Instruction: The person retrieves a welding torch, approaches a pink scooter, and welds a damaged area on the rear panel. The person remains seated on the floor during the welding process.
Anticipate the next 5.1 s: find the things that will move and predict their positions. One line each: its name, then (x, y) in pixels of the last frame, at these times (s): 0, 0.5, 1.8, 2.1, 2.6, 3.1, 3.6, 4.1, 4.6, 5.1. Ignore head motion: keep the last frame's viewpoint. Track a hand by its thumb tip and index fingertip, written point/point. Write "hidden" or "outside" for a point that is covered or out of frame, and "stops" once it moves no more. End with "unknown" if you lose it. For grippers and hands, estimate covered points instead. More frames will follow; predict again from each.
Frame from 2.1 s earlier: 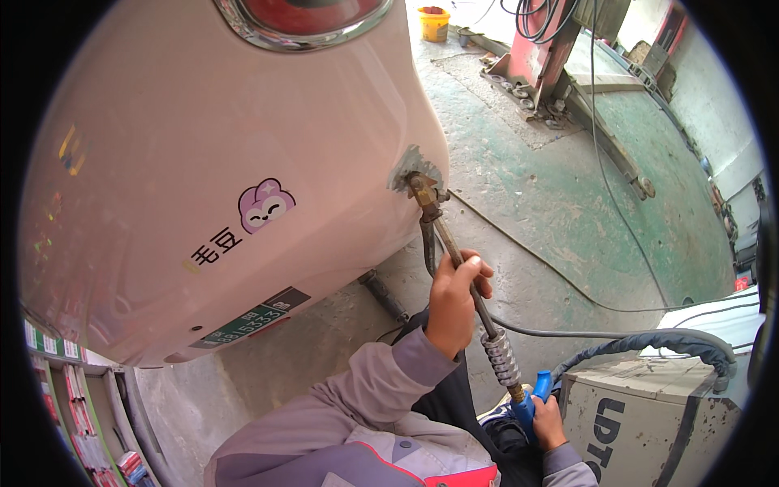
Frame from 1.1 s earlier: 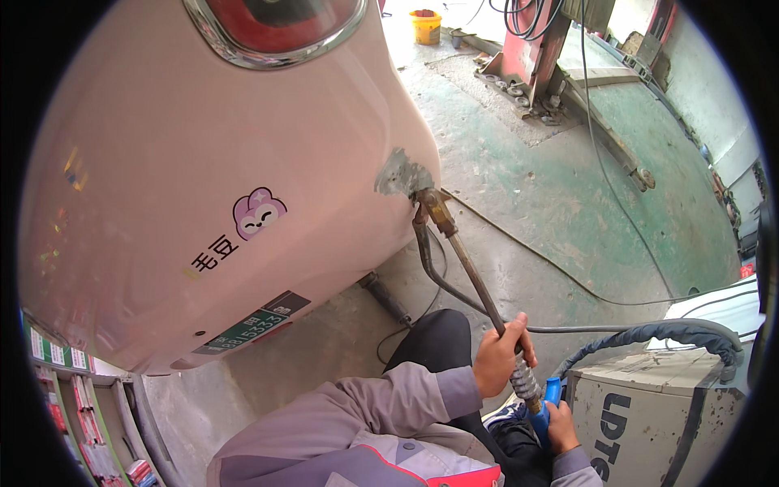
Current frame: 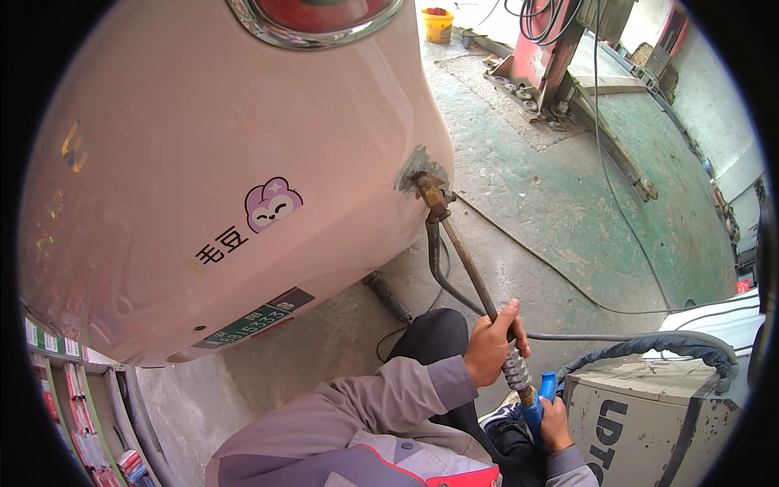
slide-hammer welding gun with blue handle: (488, 304) (489, 303) (488, 305) (491, 307) (493, 310) (498, 303) (537, 275) (493, 296) (476, 290) (469, 284)
right hand: (541, 399)/(544, 404) (541, 399)/(543, 404) (539, 399)/(542, 404) (544, 399)/(545, 403) (550, 402)/(555, 404) (520, 392)/(517, 401) (527, 358)/(517, 370) (507, 390)/(501, 399) (506, 392)/(500, 395) (507, 385)/(503, 388)

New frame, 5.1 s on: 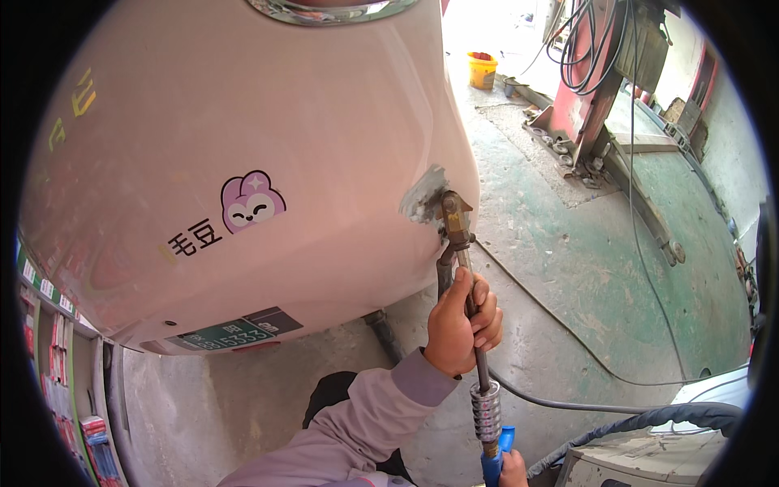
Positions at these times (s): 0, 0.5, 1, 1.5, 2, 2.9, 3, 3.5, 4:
left hand: (457, 266)/(479, 301) (459, 265)/(479, 299) (452, 269)/(478, 299) (491, 328)/(501, 359) (499, 344)/(506, 367) (455, 271)/(470, 329) (460, 278)/(478, 330) (470, 291)/(481, 333) (466, 294)/(482, 332)

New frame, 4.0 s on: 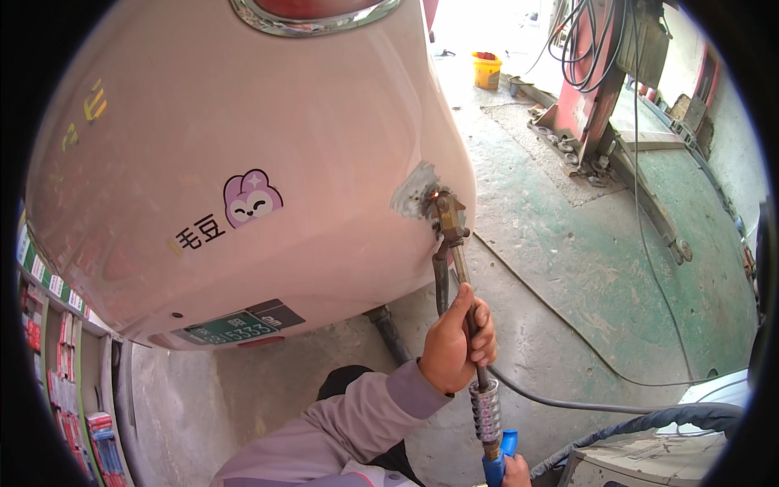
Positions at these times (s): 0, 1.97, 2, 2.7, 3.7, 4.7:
left hand: (461, 289)/(477, 326) (448, 271)/(466, 323) (451, 272)/(470, 324) (464, 279)/(477, 326) (470, 287)/(486, 321) (493, 332)/(505, 360)

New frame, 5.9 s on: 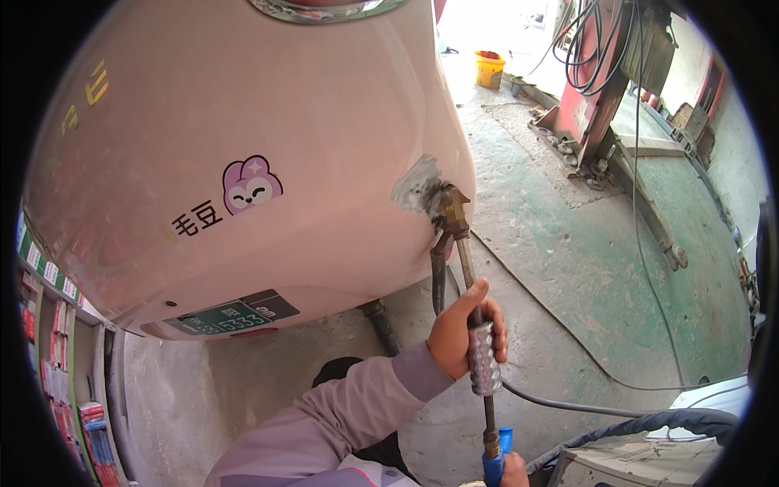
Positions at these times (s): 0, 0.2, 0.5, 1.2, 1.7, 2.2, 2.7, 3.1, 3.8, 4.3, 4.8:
left hand: (473, 277)/(495, 325) (499, 315)/(506, 348) (504, 370)/(504, 388) (464, 259)/(477, 318) (476, 281)/(490, 314) (470, 279)/(485, 312) (467, 278)/(483, 312) (486, 324)/(498, 351) (494, 357)/(498, 385) (492, 339)/(508, 377) (454, 262)/(470, 320)

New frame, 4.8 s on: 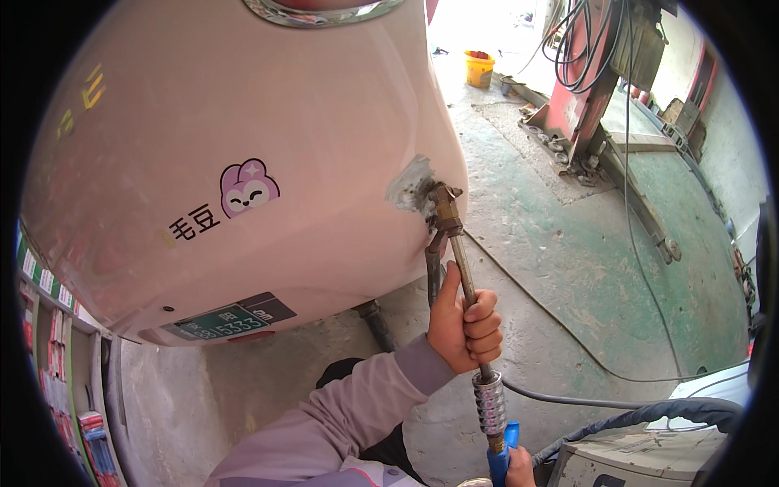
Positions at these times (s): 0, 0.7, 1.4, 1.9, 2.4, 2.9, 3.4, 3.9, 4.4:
left hand: (448, 261)/(466, 317) (463, 278)/(480, 318) (461, 290)/(478, 322) (461, 290)/(479, 320) (483, 302)/(493, 339) (500, 351)/(502, 374) (500, 373)/(502, 389) (510, 357)/(514, 379) (443, 278)/(473, 316)
right hand: (511, 449)/(502, 454) (503, 456)/(494, 460) (505, 458)/(499, 458) (508, 461)/(503, 458) (507, 466)/(504, 461) (511, 462)/(507, 461) (514, 460)/(508, 462) stops

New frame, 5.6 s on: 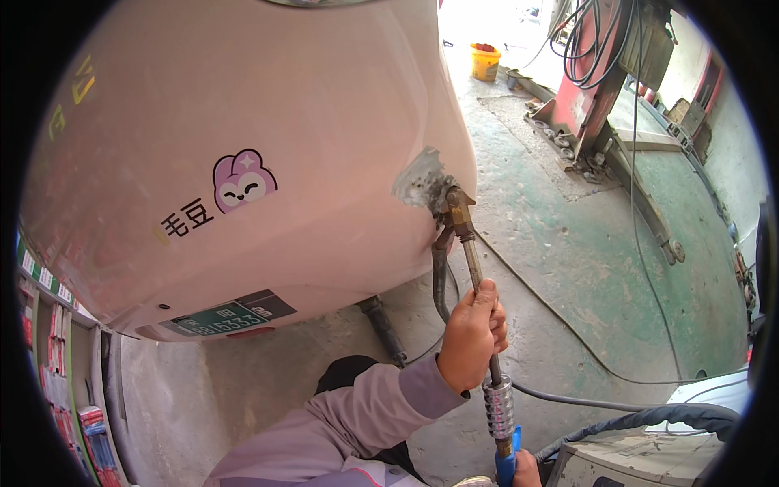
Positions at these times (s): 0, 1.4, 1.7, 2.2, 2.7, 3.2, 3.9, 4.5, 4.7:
left hand: (485, 281)/(492, 308) (504, 331)/(507, 351) (492, 301)/(502, 343) (509, 351)/(513, 378) (515, 368)/(515, 383) (511, 331)/(515, 359) (506, 358)/(515, 391) (498, 353)/(509, 388) (497, 353)/(509, 387)
right hand: (517, 455)/(509, 459) (512, 457)/(504, 458) (512, 458)/(505, 459) (504, 465)/(509, 461) (518, 458)/(511, 464) (518, 456)/(508, 464) (514, 457)/(506, 466) (509, 461)/(504, 460) (509, 462)/(506, 459)

